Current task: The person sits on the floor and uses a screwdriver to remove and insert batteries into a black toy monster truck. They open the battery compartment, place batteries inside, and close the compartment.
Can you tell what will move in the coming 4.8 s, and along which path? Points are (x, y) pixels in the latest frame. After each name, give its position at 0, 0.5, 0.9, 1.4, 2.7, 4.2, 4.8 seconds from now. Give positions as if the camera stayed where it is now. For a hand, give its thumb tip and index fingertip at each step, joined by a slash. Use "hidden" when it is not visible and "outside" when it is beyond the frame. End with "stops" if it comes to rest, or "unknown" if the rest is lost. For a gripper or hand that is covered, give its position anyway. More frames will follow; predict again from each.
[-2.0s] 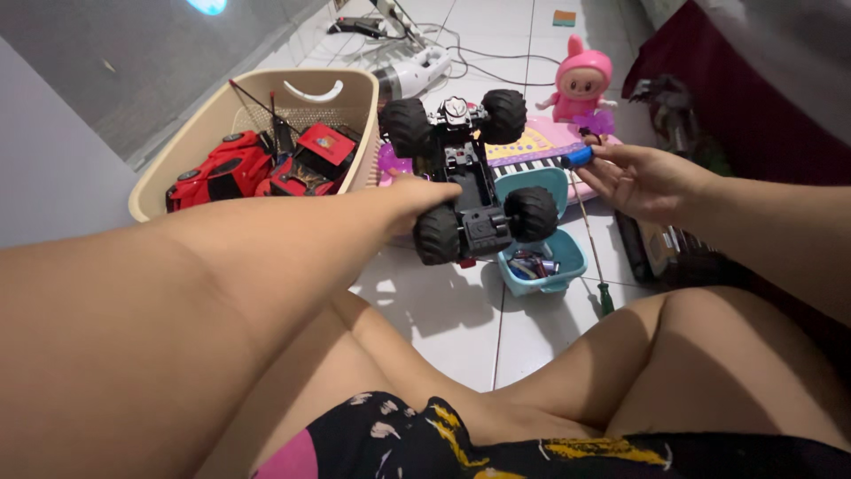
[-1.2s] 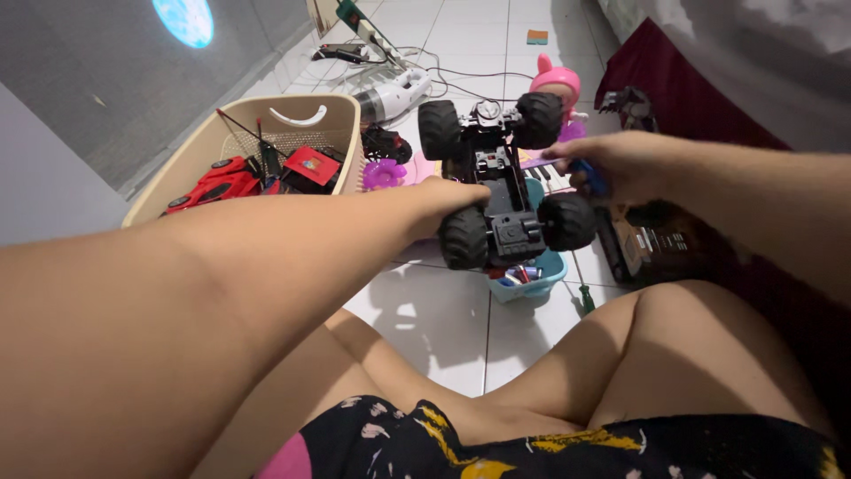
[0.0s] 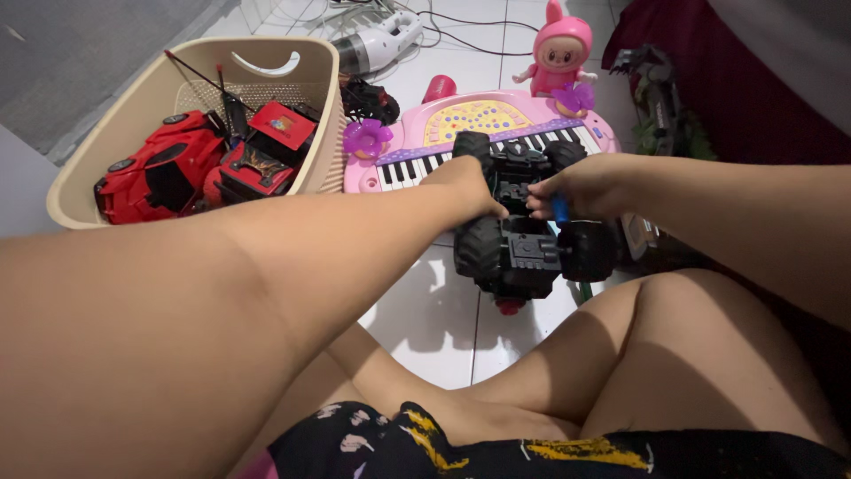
blue battery pack: (560, 209) (558, 212) (556, 222) (552, 221) (552, 220) (555, 230) (589, 181)
left hand: (502, 220)/(471, 194) (500, 217)/(506, 203) (502, 224)/(507, 208) (501, 216)/(498, 204) stops
right hand: (534, 190)/(532, 198) (537, 190)/(530, 196) (536, 199)/(528, 205) (532, 202)/(524, 206) (526, 201)/(524, 202) (528, 215)/(533, 204) (561, 131)/(553, 144)

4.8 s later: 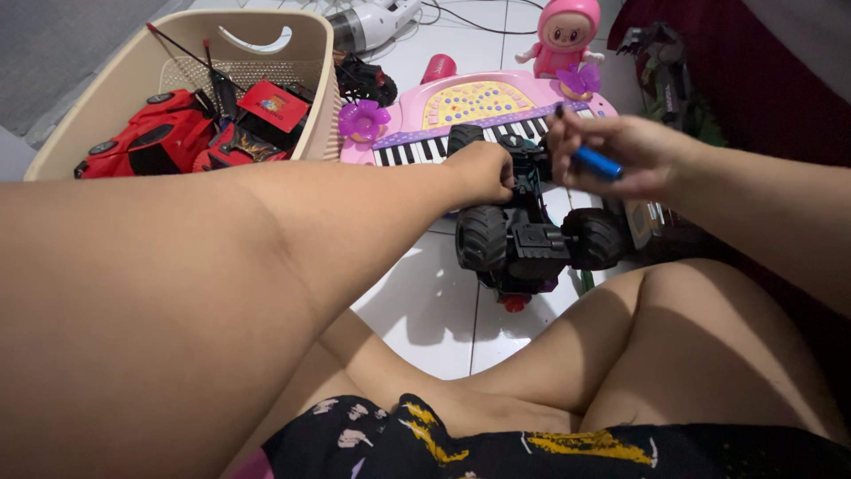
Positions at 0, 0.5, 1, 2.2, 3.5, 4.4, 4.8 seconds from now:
blue battery pack: (597, 164) (608, 149) (593, 166) hidden hidden hidden hidden
right hand: (569, 110)/(560, 124) (576, 84)/(567, 95) (570, 106)/(560, 117) (544, 186)/(545, 185) (528, 189)/(524, 191) stops

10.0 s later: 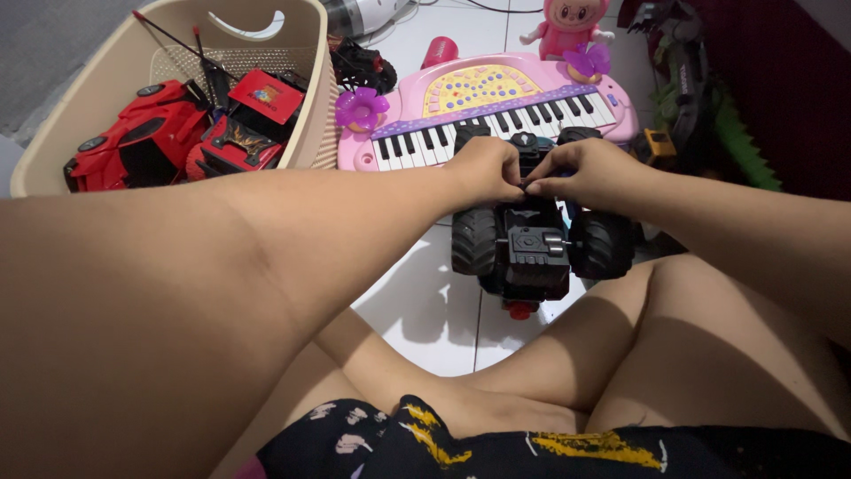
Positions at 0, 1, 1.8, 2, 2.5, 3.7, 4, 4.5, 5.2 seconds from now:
blue battery pack: hidden (570, 217) (567, 221) (566, 219) (565, 218) (560, 217) (558, 217) (606, 119) (615, 144)
left hand: (516, 198)/(507, 185) (515, 200)/(511, 187) (512, 208)/(507, 190) (510, 204)/(511, 192) (513, 204)/(507, 193) (513, 203)/(513, 169) (514, 201)/(513, 161) (514, 200)/(510, 163) (515, 203)/(511, 190)
right hand: (535, 195)/(533, 188) (546, 197)/(548, 191) (544, 198)/(544, 195) (544, 197)/(545, 193) (542, 197)/(544, 191) (534, 201)/(535, 194) (530, 192)/(525, 194) (612, 28)/(607, 30) (583, 68)/(580, 83)

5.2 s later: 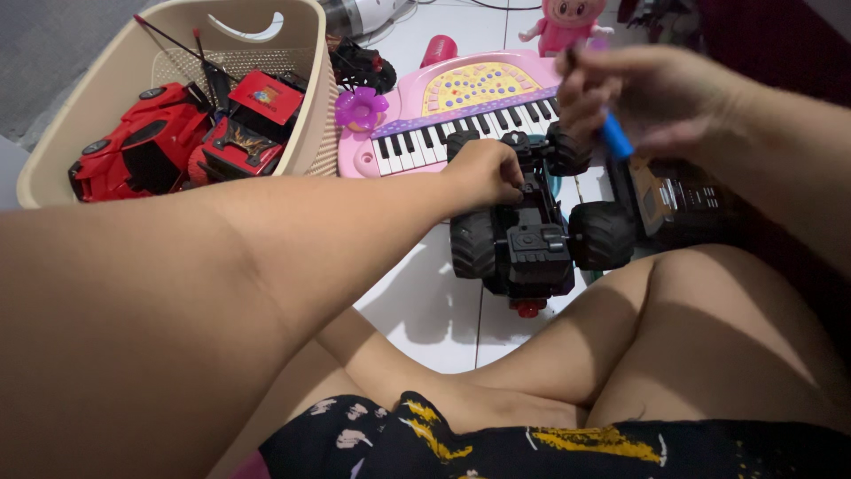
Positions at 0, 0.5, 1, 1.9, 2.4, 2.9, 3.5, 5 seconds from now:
blue battery pack: (614, 136) (595, 185) (587, 180) hidden hidden hidden hidden (596, 182)
left hand: (516, 198)/(513, 185) (519, 201)/(512, 188) (515, 201)/(511, 186) (514, 198)/(513, 186) (513, 199)/(511, 187) (513, 207)/(508, 189) (513, 204)/(507, 190) (437, 116)/(492, 170)
right hand: (582, 61)/(578, 76) (546, 167)/(544, 174) (556, 144)/(544, 151) (536, 191)/(534, 185) (532, 196)/(533, 189) (533, 198)/(535, 195) (533, 200)/(540, 191) (590, 162)/(575, 168)

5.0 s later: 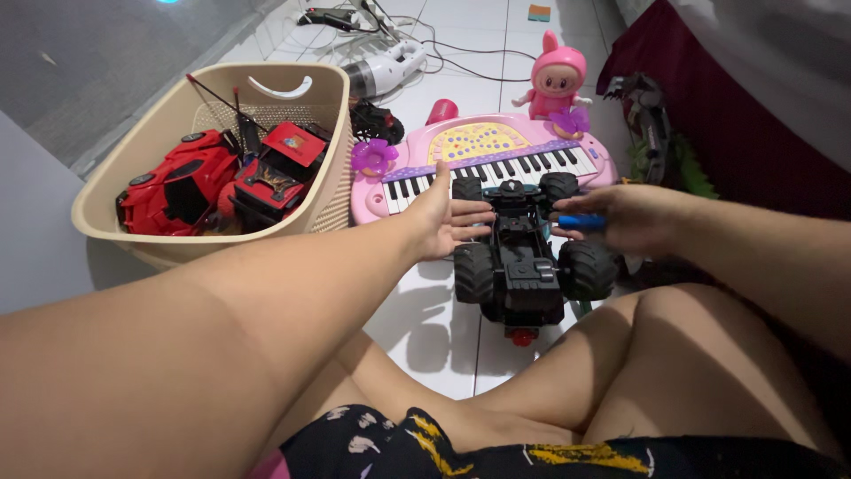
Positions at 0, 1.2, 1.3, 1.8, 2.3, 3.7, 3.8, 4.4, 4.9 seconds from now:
black toy monster truck: (525, 250) (523, 253) (524, 252) (524, 253) (526, 256) (535, 256) (535, 255) (544, 159) (494, 101)
blue battery pack: (580, 221) (530, 251) (530, 253) (527, 252) (525, 249) (529, 254) (531, 251) (538, 164) (498, 103)
left hand: (441, 161)/(488, 210) (494, 222)/(496, 227) (497, 227)/(496, 231) (504, 250)/(503, 253) (505, 251)/(501, 255) (517, 250)/(509, 257) (517, 246)/(512, 251) (513, 151)/(505, 145) (489, 71)/(487, 110)
right hand: (573, 203)/(561, 209) (523, 238)/(524, 230) (526, 243)/(521, 236) (523, 250)/(526, 237) (522, 244)/(518, 233) (529, 255)/(555, 264) (534, 251)/(560, 253) (546, 159)/(576, 169) (502, 85)/(537, 105)

